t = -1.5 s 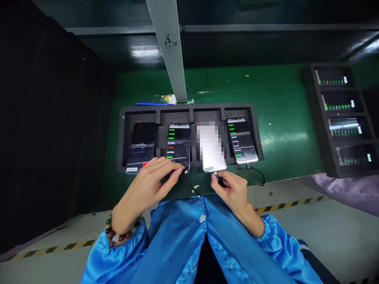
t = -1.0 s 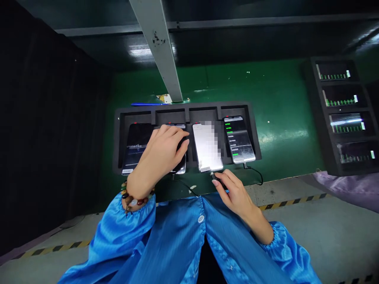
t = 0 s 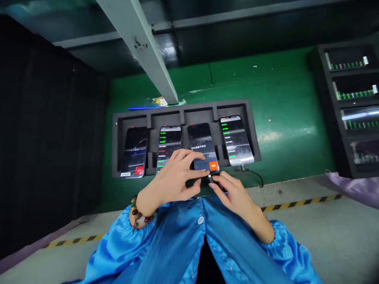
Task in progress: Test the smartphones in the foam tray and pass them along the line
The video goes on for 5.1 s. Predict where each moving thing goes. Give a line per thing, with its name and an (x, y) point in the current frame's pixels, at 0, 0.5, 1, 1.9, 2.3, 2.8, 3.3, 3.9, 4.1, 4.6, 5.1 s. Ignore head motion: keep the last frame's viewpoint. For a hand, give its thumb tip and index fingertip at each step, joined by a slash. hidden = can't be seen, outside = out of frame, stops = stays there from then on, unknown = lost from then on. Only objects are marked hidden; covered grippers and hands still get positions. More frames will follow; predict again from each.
short black USB adapter cable: (217, 183) (216, 183) (214, 183) (216, 180) (219, 182) (231, 182) stops
short black USB adapter cable: (178, 193) (178, 193) (178, 193) (178, 193) (178, 193) (178, 193) (192, 191) (173, 204) (160, 202) (159, 194) (162, 191)
left hand: (198, 179)/(211, 176) (197, 180)/(209, 175) (151, 150)/(162, 139) (203, 122)/(199, 129) (116, 119)/(121, 121) (118, 155)/(130, 160) (136, 154)/(143, 147) (131, 152)/(145, 144) (138, 141)/(148, 134) (142, 139)/(152, 133) (142, 138)/(151, 131)
right hand: (212, 185)/(209, 182) (211, 185)/(209, 183) (210, 185)/(207, 182) (210, 179)/(211, 180) (213, 183)/(215, 176) (188, 194)/(194, 186) (195, 181)/(199, 184) (185, 207)/(181, 195) (167, 205)/(172, 200) (162, 198)/(172, 197) (162, 197)/(173, 196)

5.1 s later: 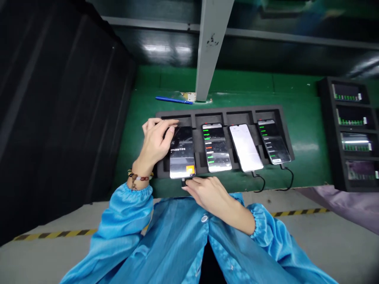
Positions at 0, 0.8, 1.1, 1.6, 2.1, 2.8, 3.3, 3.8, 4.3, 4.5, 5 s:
short black USB adapter cable: (263, 181) (263, 181) (263, 181) (263, 181) (263, 181) (263, 181) (263, 181) (253, 178) (250, 182) stops
left hand: (174, 127)/(180, 122) (174, 128)/(179, 124) (174, 129)/(178, 126) (169, 124)/(175, 120) (167, 109)/(170, 111) (165, 105)/(170, 110) stops
right hand: (182, 189)/(190, 189) (183, 187)/(190, 189) (183, 186)/(188, 186) (215, 188)/(216, 176) (298, 133)/(285, 130) (260, 163)/(260, 148) (262, 162)/(258, 149) (244, 179)/(247, 176) (240, 176)/(243, 177) stops

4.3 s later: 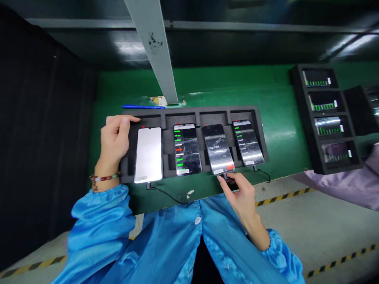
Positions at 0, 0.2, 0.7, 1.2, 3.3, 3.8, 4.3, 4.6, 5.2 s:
short black USB adapter cable: (231, 183) (231, 183) (231, 183) (231, 182) (272, 130) stops
short black USB adapter cable: (266, 174) (266, 174) (266, 174) (266, 174) (255, 172) (270, 185) (278, 128) stops
right hand: (221, 178)/(225, 178) (221, 179)/(224, 178) (221, 179)/(224, 178) (220, 179)/(224, 178) (251, 166)/(250, 166) (281, 169)/(271, 180) (278, 99)/(285, 99) (167, 212)/(167, 203) (157, 199)/(161, 194)

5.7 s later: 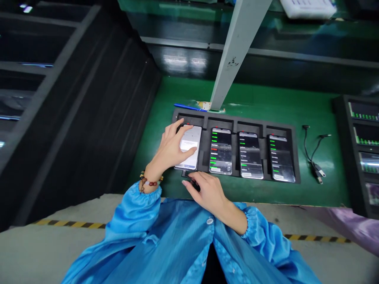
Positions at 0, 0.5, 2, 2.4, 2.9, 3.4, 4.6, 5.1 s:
black foam tray of smartphones: (234, 147) (234, 147) (234, 147) (234, 147) (234, 147) (234, 147) (233, 155) (226, 156)
short black USB adapter cable: (193, 182) (192, 177) (201, 185) (202, 185) (201, 184) (279, 221) (333, 159) (333, 159)
left hand: (194, 149)/(192, 127) (189, 118)/(191, 117) (188, 122)/(191, 127) (188, 122)/(191, 127) (188, 123)/(191, 127) (189, 122)/(192, 126) (169, 140)/(168, 151) unknown
right hand: (184, 181)/(187, 179) (183, 177)/(188, 179) (196, 182)/(199, 187) (196, 181)/(199, 186) (196, 180)/(198, 187) (293, 197)/(270, 188) (297, 148)/(287, 160) (300, 154)/(287, 162)

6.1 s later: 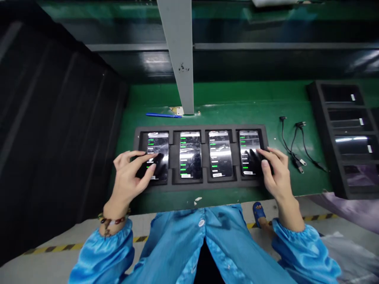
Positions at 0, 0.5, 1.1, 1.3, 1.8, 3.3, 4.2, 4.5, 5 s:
left hand: (152, 165)/(154, 155) (163, 171)/(168, 165) (140, 160)/(145, 153) (140, 161)/(144, 153) (145, 159)/(150, 152) (144, 163)/(151, 155) (148, 163)/(136, 143) (150, 164)/(137, 143) (168, 152)/(166, 139)
right hand: (264, 163)/(258, 150) (254, 164)/(241, 159) (274, 156)/(259, 148) (269, 156)/(257, 148) (263, 155)/(254, 146) (220, 174)/(206, 166) (208, 173)/(191, 166) (239, 164)/(229, 153) (254, 141)/(246, 132)

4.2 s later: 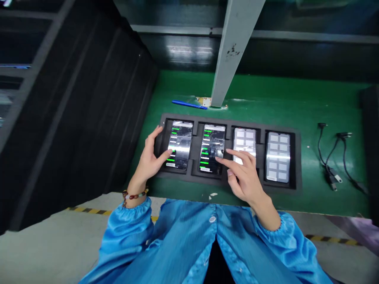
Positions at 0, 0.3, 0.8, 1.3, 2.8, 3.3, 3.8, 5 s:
left hand: (171, 149)/(161, 127) (172, 151)/(162, 128) (192, 142)/(192, 128) (237, 142)/(238, 129) (250, 184)/(256, 177) (250, 160)/(257, 151) (252, 139)/(257, 130) (242, 157)/(247, 148)
right hand: (231, 170)/(216, 159) (268, 166)/(257, 153) (287, 145)/(279, 133) (282, 144)/(272, 134) (306, 194)/(292, 179) (302, 169)/(293, 154) (300, 147)/(291, 133) (293, 167)/(283, 154)

